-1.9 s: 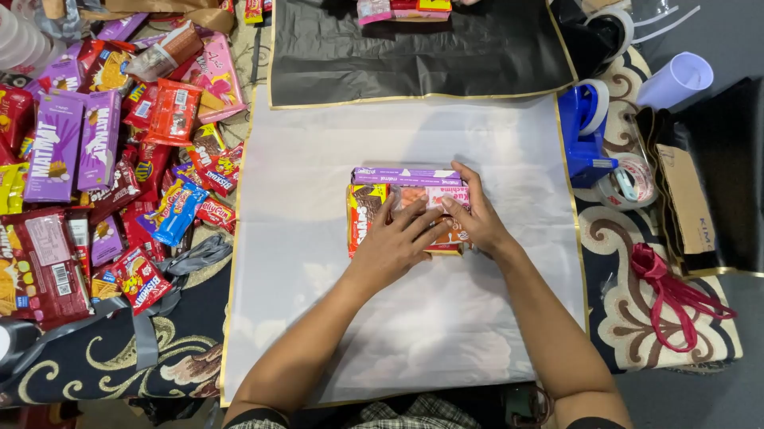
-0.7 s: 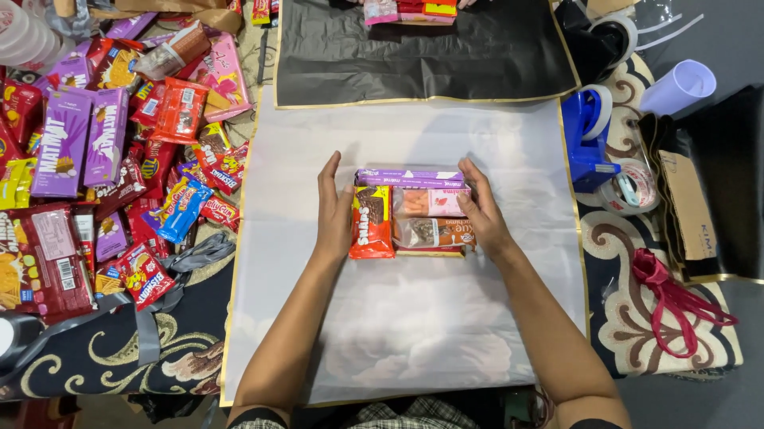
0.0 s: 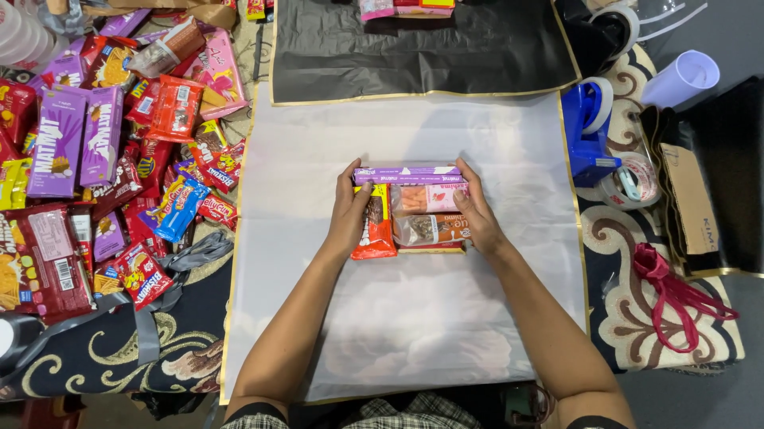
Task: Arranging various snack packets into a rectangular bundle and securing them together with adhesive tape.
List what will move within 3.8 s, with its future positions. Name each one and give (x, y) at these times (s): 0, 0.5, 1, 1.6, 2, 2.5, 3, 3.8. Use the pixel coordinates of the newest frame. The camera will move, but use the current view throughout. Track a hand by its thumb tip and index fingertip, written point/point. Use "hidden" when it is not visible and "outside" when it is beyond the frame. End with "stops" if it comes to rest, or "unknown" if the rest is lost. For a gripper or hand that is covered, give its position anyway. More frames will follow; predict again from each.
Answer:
left hand: (367, 182)/(358, 158) (367, 184)/(357, 160) (373, 185)/(360, 162) (370, 186)/(358, 162) (368, 184)/(361, 164) (361, 186)/(360, 155) (340, 181)/(336, 160) (215, 220)/(226, 195)
right hand: (452, 199)/(453, 162) (434, 217)/(456, 167) (430, 224)/(456, 167) (484, 185)/(465, 157) (464, 191)/(460, 160) (468, 192)/(465, 160) (487, 181)/(476, 165) (480, 179)/(473, 167)

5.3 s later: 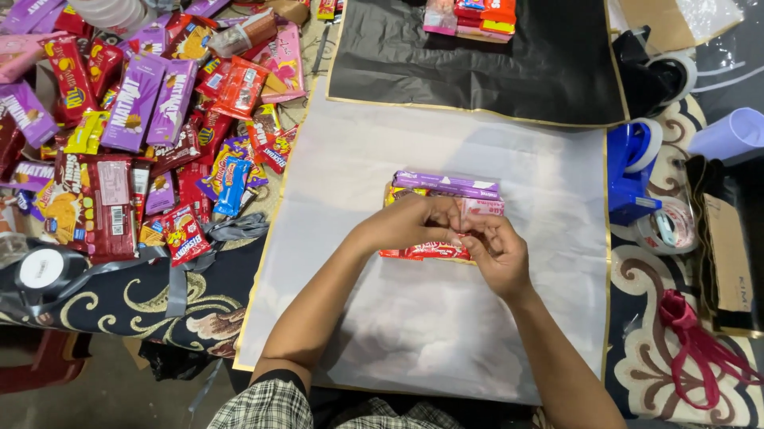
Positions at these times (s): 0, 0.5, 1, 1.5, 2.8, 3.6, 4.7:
red JellyGum packet: (434, 249) (258, 191) (250, 205) stops
yellow and purple JellyGum packet: (220, 174) (220, 174) (217, 161) (438, 215) (431, 217) (436, 218) (439, 217)
left hand: (457, 246)/(456, 231) (257, 181)/(254, 182) (208, 166)/(194, 167) (417, 223)/(410, 210) (425, 259)/(403, 200) (428, 266)/(401, 198) (426, 253)/(431, 221)
right hand: (462, 240)/(469, 218) (527, 203)/(526, 199) (518, 201)/(517, 197) (477, 231)/(485, 210) (423, 244)/(422, 209) (445, 232)/(448, 196) (511, 195)/(490, 169)

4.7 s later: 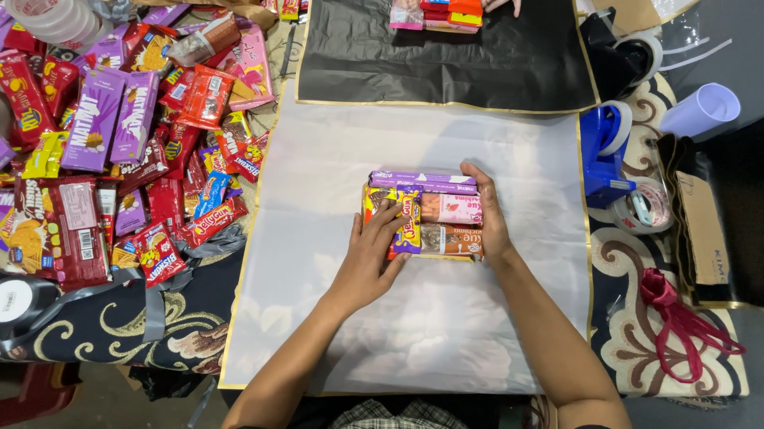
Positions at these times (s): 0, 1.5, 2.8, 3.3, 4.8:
yellow and purple JellyGum packet: (408, 222) (394, 236) (394, 236) (394, 236) (407, 220)
blue and pink JellyGum packet: (211, 194) (217, 184) (404, 220) (433, 220) (431, 220)
left hand: (407, 254)/(410, 220) (208, 177)/(206, 172) (408, 242)/(389, 174) (412, 251)/(414, 207) (407, 257)/(404, 205)
right hand: (488, 189)/(466, 164) (492, 181)/(480, 169) (416, 212)/(419, 196) (437, 199)/(437, 190) (423, 260)/(416, 214)

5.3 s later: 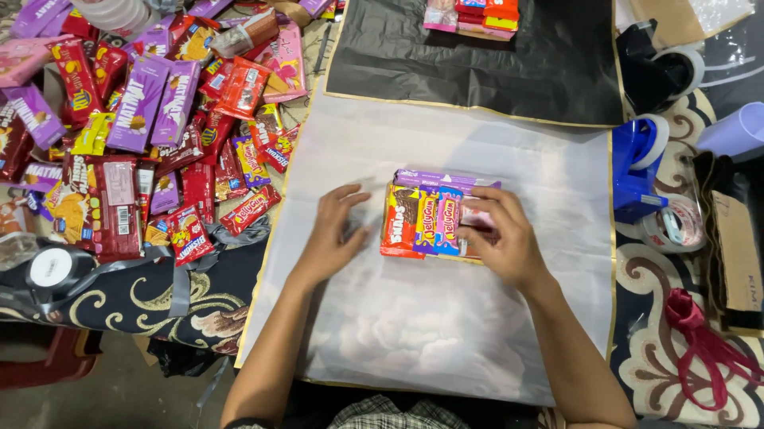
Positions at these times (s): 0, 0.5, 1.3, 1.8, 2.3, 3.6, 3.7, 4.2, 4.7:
red JellyGum packet: (250, 210) (258, 200) (265, 206) (290, 198) (415, 216) (414, 216) (414, 217) (414, 214) (414, 210)
left hand: (367, 232)/(369, 196) (249, 211)/(242, 199) (253, 216)/(263, 190) (286, 203)/(285, 180) (407, 213)/(409, 193) (432, 231)/(435, 199) (431, 229)/(434, 199) (437, 230)/(434, 198) (427, 215)/(426, 194)
right hand: (457, 230)/(466, 204) (499, 195)/(503, 187) (424, 252)/(420, 240) (432, 245)/(435, 247) (440, 243)/(445, 247) (451, 252)/(455, 233) (452, 251)/(456, 237) (451, 240)/(454, 222) (440, 248)/(438, 215)

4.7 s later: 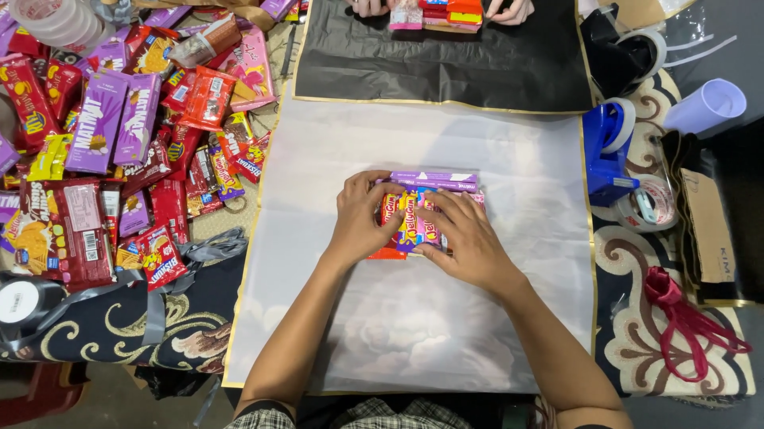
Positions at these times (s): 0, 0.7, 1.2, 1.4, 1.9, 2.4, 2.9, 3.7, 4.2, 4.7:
thin dark brown chocolate packet: (204, 172) (204, 172) (204, 172) (204, 172) (204, 172) (204, 172) (265, 143) (467, 221) stops
left hand: (403, 214)/(402, 193) (399, 205)/(398, 172) (258, 179)/(249, 167) (237, 182)/(216, 183) (238, 181)/(211, 180) (220, 184)/(200, 176) (246, 159)/(248, 150) (455, 257)/(451, 212) (451, 255)/(447, 209) (452, 252)/(447, 204)
right hand: (419, 247)/(415, 214) (424, 244)/(424, 204) (500, 170)/(496, 172) (486, 176)/(486, 174) (478, 179)/(479, 177) (479, 179)/(480, 176) (495, 171)/(493, 167) (494, 221)/(491, 229) (490, 216)/(490, 221) (484, 219)/(487, 224)

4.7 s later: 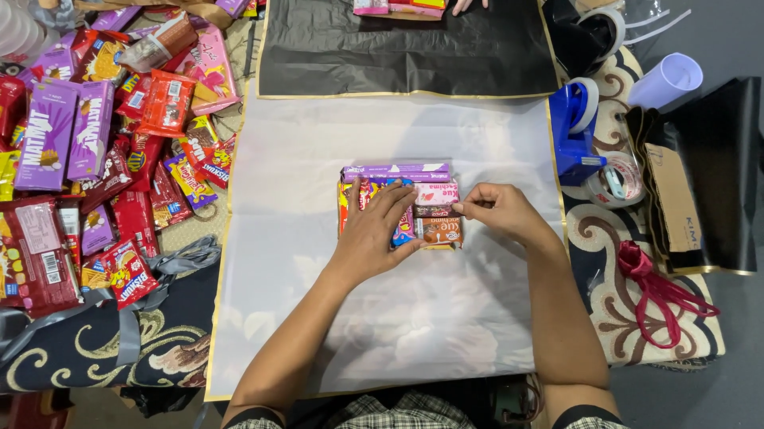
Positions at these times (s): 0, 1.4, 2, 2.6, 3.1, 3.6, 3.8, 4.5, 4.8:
left hand: (427, 243)/(418, 196) (419, 245)/(419, 188) (421, 230)/(416, 186) (405, 251)/(421, 193) (427, 251)/(421, 189) (418, 250)/(419, 186) (422, 254)/(421, 186) (325, 181)/(332, 163) (366, 259)/(351, 169)
right hand: (457, 208)/(461, 212) (460, 207)/(463, 205) (456, 207)/(459, 201) (455, 208)/(459, 204) (455, 219)/(458, 203) (453, 213)/(456, 204) (452, 212)/(455, 205) (461, 201)/(464, 197) (462, 197)/(467, 191)

